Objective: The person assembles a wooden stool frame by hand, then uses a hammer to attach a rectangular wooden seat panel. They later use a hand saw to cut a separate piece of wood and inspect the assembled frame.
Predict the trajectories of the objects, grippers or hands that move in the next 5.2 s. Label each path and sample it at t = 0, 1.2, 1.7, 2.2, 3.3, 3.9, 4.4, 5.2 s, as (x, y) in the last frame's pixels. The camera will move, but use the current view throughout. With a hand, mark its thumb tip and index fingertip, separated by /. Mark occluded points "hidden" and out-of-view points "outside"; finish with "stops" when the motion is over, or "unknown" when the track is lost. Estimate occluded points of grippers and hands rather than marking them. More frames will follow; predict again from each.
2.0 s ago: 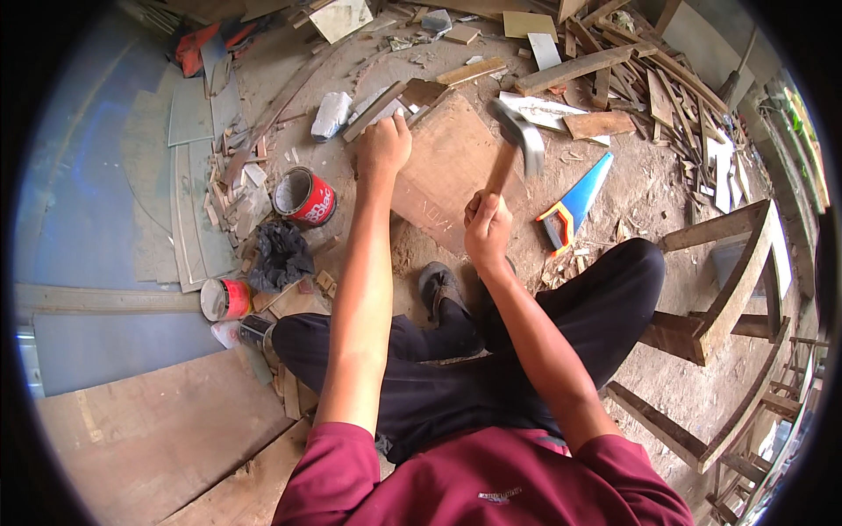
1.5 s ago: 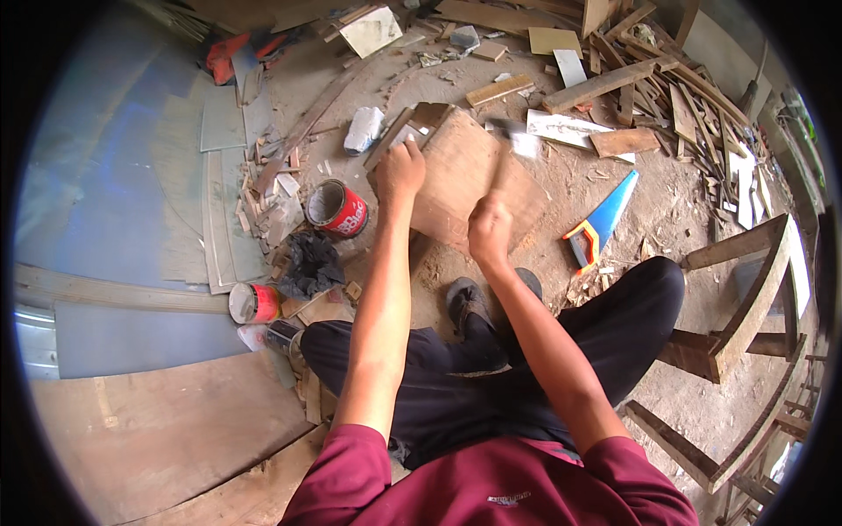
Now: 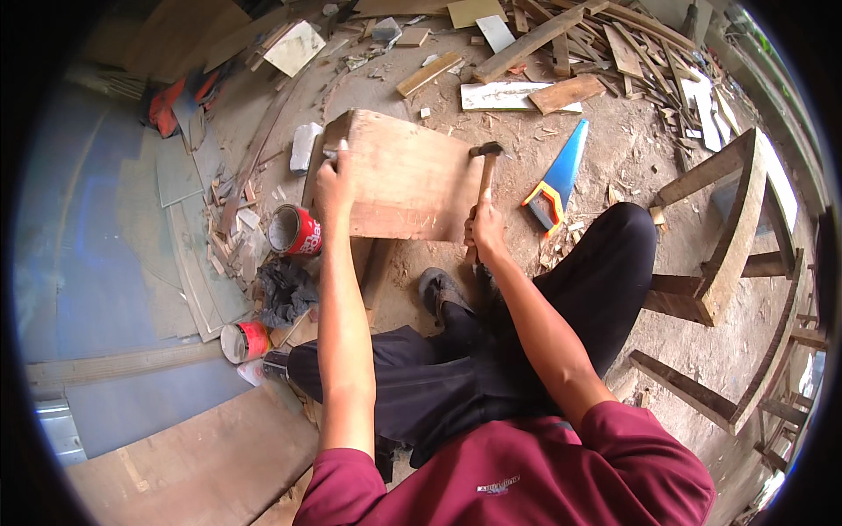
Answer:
small wooden stool with plywood seat: (410, 178) (382, 168) (378, 171) (364, 188) (363, 199) (378, 224) (405, 224) (367, 188)
claw hammer with wooden handle: (485, 181) (416, 204) (455, 190) (431, 202) (502, 237) (511, 250) stops
left hand: (342, 141)/(342, 165) (325, 146)/(331, 160) (309, 158)/(315, 171) (298, 179)/(310, 185) (294, 204)/(301, 211) (352, 252)/(334, 248) (320, 194)/(325, 202) (328, 251)/(328, 230)
right hand: (496, 189)/(480, 210) (431, 233)/(425, 262) (458, 221)/(446, 249) (448, 222)/(443, 248) (487, 244)/(502, 232) (423, 246)/(410, 245) (465, 225)/(439, 229) (435, 213)/(470, 179)

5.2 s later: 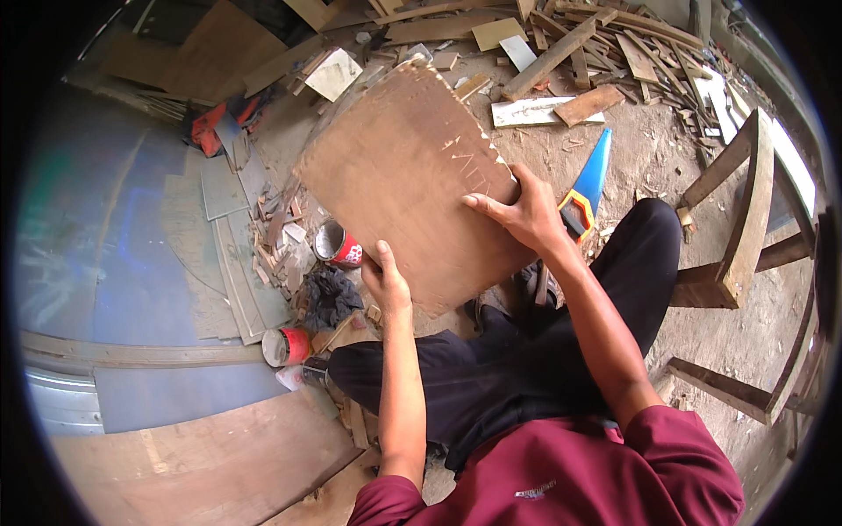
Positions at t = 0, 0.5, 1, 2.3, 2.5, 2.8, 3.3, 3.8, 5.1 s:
small wooden stool with plywood seat: (414, 184) (427, 221) (402, 240) (424, 254) (417, 252) (398, 248) (413, 272) (389, 321) (413, 261)
left hand: (379, 240)/(378, 226) (384, 300)/(403, 254) (382, 320)/(401, 271) (380, 329)/(403, 286) (378, 331)/(396, 287) (372, 329)/(389, 274) (400, 306)/(413, 316) (385, 317)/(396, 324) (353, 323)/(377, 275)
right hand: (474, 202)/(504, 177) (472, 227)/(504, 184) (456, 253)/(473, 200) (470, 170)/(503, 189) (475, 182)/(510, 201) (466, 281)/(479, 234) (521, 237)/(526, 177) (486, 362)/(506, 294) (507, 269)/(509, 220)

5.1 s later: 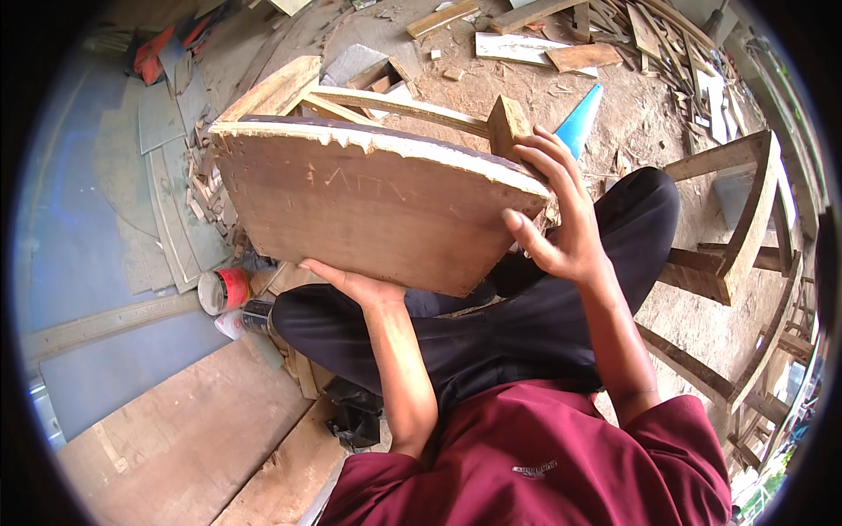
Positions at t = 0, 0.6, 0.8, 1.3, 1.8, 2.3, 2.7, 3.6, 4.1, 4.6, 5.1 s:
small wooden stool with plywood seat: (382, 191) (346, 232) (347, 274) (354, 305) (356, 315) (356, 330) (344, 325) (349, 250) (346, 288) (347, 301) (353, 206)
left hand: (299, 270)/(327, 206) (323, 262)/(335, 270) (319, 257)/(325, 264) (316, 251)/(322, 253) (321, 249)/(327, 250) (327, 251)/(334, 252) (330, 251)/(338, 252) (350, 261)/(358, 258) (363, 270)/(371, 266) (363, 277)/(372, 272) (350, 244)/(359, 235)
right hand: (513, 213)/(521, 153) (482, 319)/(483, 285) (517, 401)/(618, 260) (504, 423)/(494, 299) (492, 411)/(492, 356) (502, 406)/(500, 388) (489, 405)/(459, 347) (440, 314)/(475, 220) (458, 364)/(482, 278) (472, 374)/(480, 298) (471, 254)/(483, 189)

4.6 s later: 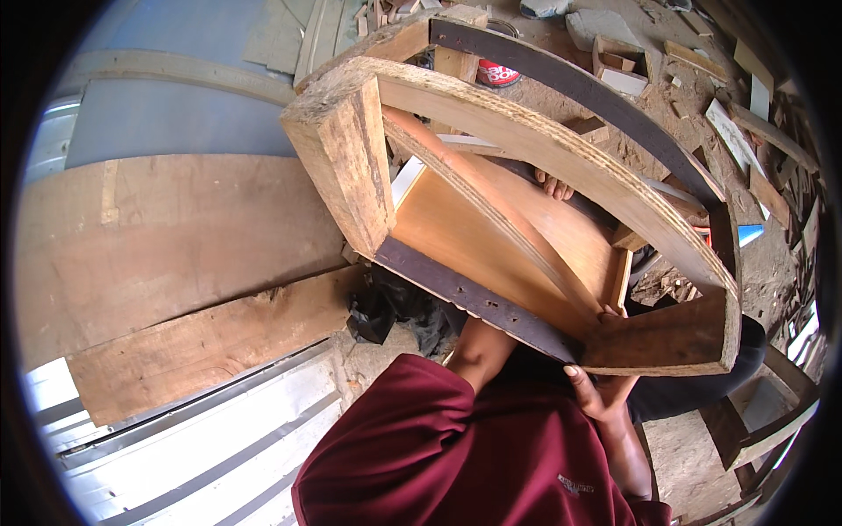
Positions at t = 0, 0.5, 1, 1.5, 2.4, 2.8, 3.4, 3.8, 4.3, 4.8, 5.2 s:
small wooden stool with plywood seat: (507, 217) (587, 147) (576, 138) (616, 143) (654, 131) (674, 144) (664, 146) (673, 147) (663, 144) (666, 149) (637, 142)
thick wooden batten: (574, 145) (574, 145) (574, 145) (574, 145) (574, 145) (574, 145) (574, 145) (558, 141) (556, 116) (525, 71) (575, 61)
left hand: (531, 208)/(543, 211) (525, 167)/(540, 168) (512, 172)/(534, 165) (502, 167)/(540, 134) (592, 116)/(600, 124) (667, 139)/(650, 141) (625, 143)/(619, 154) (540, 169)/(519, 135) (544, 153)/(525, 147) (510, 84)/(539, 87) (558, 99)/(558, 92)
right hand: (566, 371)/(621, 315) (661, 283)/(688, 240) (659, 267)/(680, 231) (693, 250)/(696, 225) (709, 188)/(723, 181) (689, 235)/(687, 244) (693, 225)/(684, 236) (706, 210)/(690, 217) (713, 225)/(698, 221) (712, 226)/(700, 224) (694, 196)/(678, 194)

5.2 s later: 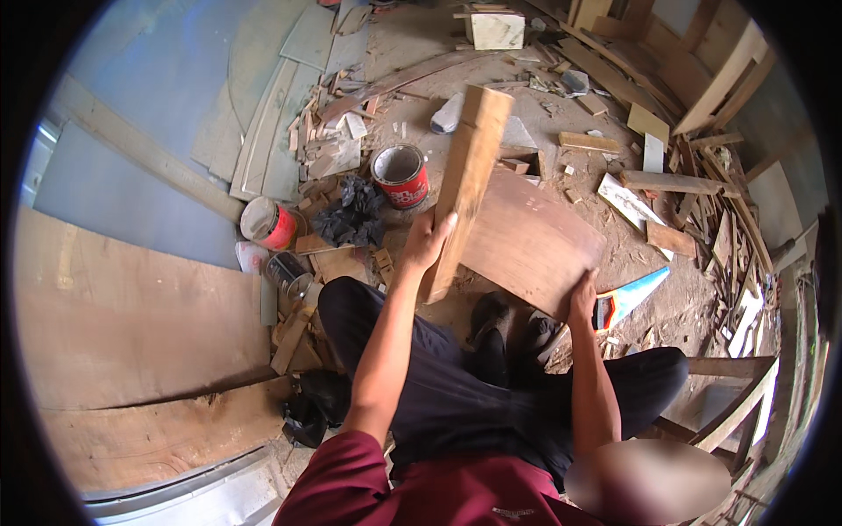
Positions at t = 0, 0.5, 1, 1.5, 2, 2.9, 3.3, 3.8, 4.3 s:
small wooden stool with plywood seat: (529, 239) (514, 212) stops
blue hand saw with orange handle: (629, 299) (629, 299) (626, 293) (623, 296) (653, 245) (584, 302) (588, 303) (652, 273) (714, 258)
thick wooden batten: (464, 191) (537, 240) (524, 238) (517, 237) (523, 236) (525, 239) (525, 238) (569, 258) hidden
left hand: (455, 219)/(457, 210) (504, 254)/(510, 211) (562, 255)/(547, 219) (558, 262)/(542, 221) (558, 236)/(542, 222) (564, 240)/(545, 223) (563, 242)/(546, 223) (613, 256)/(612, 271) (689, 246)/(689, 239)
right hand: (591, 268)/(577, 271) (598, 250)/(595, 259) (587, 305)/(598, 307) (582, 307)/(591, 303) (641, 273)/(626, 289) (565, 359)/(563, 367) (568, 363)/(565, 368) (577, 321)/(590, 322) (751, 429)/(758, 420)

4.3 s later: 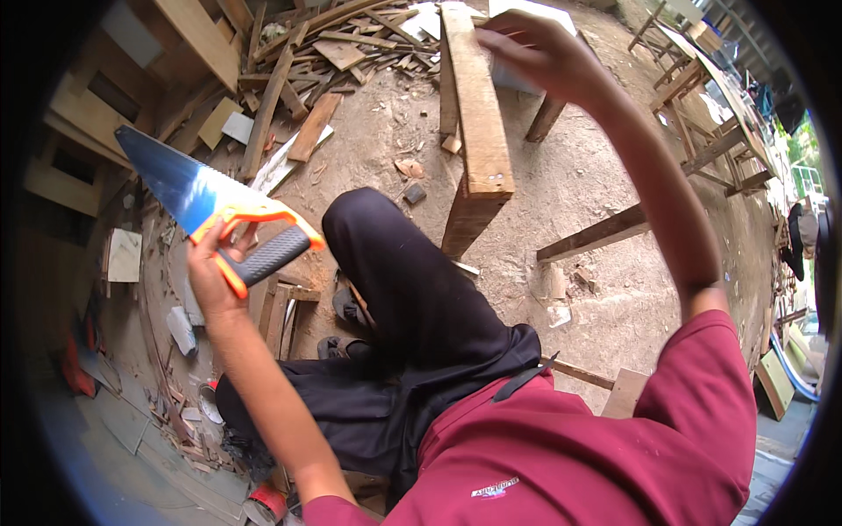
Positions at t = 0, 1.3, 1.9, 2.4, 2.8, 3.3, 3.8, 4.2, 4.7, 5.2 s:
blue hand saw with orange handle: (210, 204) (215, 227) (285, 129) (401, 87) (400, 60) (346, 82) (189, 149) (227, 161) (278, 122) (260, 144)
large wooden table frame: (539, 138) (518, 96) (508, 92) (505, 86) (515, 77) (513, 80) (500, 82) stops
left hand: (216, 220)/(220, 207) (217, 251)/(218, 242) (253, 155)/(299, 147) (378, 81)/(414, 90) (380, 58)/(410, 63) (328, 86)/(355, 90) (181, 144)/(200, 148) (209, 159)/(232, 160) (254, 125)/(274, 138) (247, 145)/(266, 159)
right hand: (473, 69)/(475, 49) (418, 23)/(429, 36) (580, 95)/(604, 103) (586, 85)/(595, 116) (596, 72)/(606, 99) (553, 52)/(583, 41) outside (386, 27)/(424, 14) (563, 68)/(606, 62) (562, 87)/(596, 75)

